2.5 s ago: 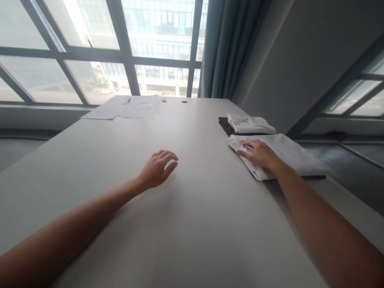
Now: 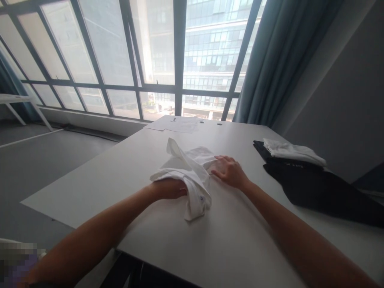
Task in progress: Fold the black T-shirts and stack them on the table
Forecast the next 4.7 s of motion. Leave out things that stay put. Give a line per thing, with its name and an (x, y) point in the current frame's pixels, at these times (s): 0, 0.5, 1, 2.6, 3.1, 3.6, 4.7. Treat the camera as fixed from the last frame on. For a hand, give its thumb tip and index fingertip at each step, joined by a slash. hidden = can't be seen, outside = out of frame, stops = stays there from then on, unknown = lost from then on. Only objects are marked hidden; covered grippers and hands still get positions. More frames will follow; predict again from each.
white T-shirt: (187, 174) (181, 165) (204, 206) (153, 167) (144, 170) (138, 156) (138, 156)
white T-shirt: (293, 152) (293, 152) (293, 152) (293, 152) (293, 152) (298, 149) (205, 165)
right hand: (214, 170)/(214, 159) (219, 181)/(218, 182) (200, 184)/(198, 170) (225, 109)/(224, 110) (200, 160)/(201, 156) (274, 156)/(275, 151) (221, 127)/(216, 129)

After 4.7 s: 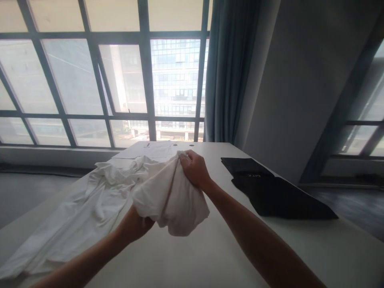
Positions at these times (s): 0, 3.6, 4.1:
white T-shirt: (171, 196) (127, 177) (127, 177)
black T-shirt with pink print: (285, 198) (224, 184) (191, 184)
right hand: (182, 154)/(179, 155) (218, 158)/(216, 168) (237, 141)/(236, 158)

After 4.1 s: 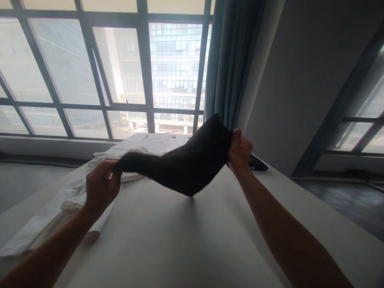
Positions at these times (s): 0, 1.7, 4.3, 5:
black T-shirt with pink print: (186, 164) (167, 196) (104, 170) (93, 173)
plain black garment: (257, 162) (257, 162) (244, 159) (241, 154)
right hand: (233, 130)/(231, 148) (216, 146)/(215, 151) (230, 164)/(234, 156) (232, 150)/(233, 143)

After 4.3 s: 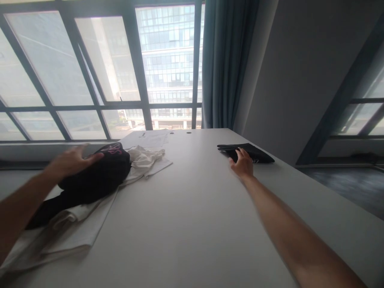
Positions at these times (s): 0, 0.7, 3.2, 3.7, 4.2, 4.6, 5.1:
black T-shirt with pink print: (93, 176) (83, 180) (83, 180) (83, 180) hidden hidden hidden
plain black garment: (247, 152) (243, 147) (182, 203) (35, 127) (93, 175) (81, 181) (81, 181)
black T-shirt with yellow and white print: (259, 161) (259, 161) (259, 161) (259, 161) (259, 161) (243, 152) (243, 154)
left hand: (111, 159)/(101, 151) (116, 182)/(111, 166) (111, 163)/(116, 162) unknown
right hand: (232, 158)/(236, 150) (233, 143)/(234, 136) (192, 166)/(191, 157) (119, 173)/(116, 158) (226, 161)/(229, 157) (238, 160)/(241, 158) (241, 155)/(242, 158)

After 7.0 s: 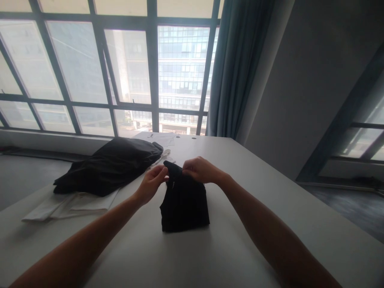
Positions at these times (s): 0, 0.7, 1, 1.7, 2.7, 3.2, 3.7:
black T-shirt with yellow and white print: (184, 200) (175, 186) (170, 183) (180, 166) (183, 225) hidden hidden
left hand: (170, 169)/(170, 173) (170, 180)/(170, 178) (163, 169)/(161, 169) (149, 162)/(144, 157) (181, 193)/(179, 179) unknown
right hand: (184, 172)/(184, 175) (168, 212)/(158, 167) (157, 201)/(154, 181) (196, 147)/(201, 151) (185, 163)/(179, 165) (207, 142)/(205, 139) (221, 172)/(222, 169)

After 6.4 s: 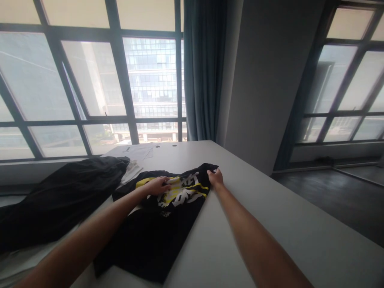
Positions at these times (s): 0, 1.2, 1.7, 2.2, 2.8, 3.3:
black T-shirt with yellow and white print: (162, 212) (175, 190) (180, 183) (177, 178) (173, 179) (173, 179)
left hand: (172, 184)/(171, 180) (152, 181)/(151, 176) (155, 167)/(153, 167) (160, 182)/(160, 185) (158, 192)/(158, 196) (156, 203)/(165, 200)
right hand: (208, 170)/(210, 168) (195, 177)/(197, 167) (204, 163)/(208, 162) (203, 176)/(199, 176) (195, 202)/(190, 178) (193, 181)/(193, 181)

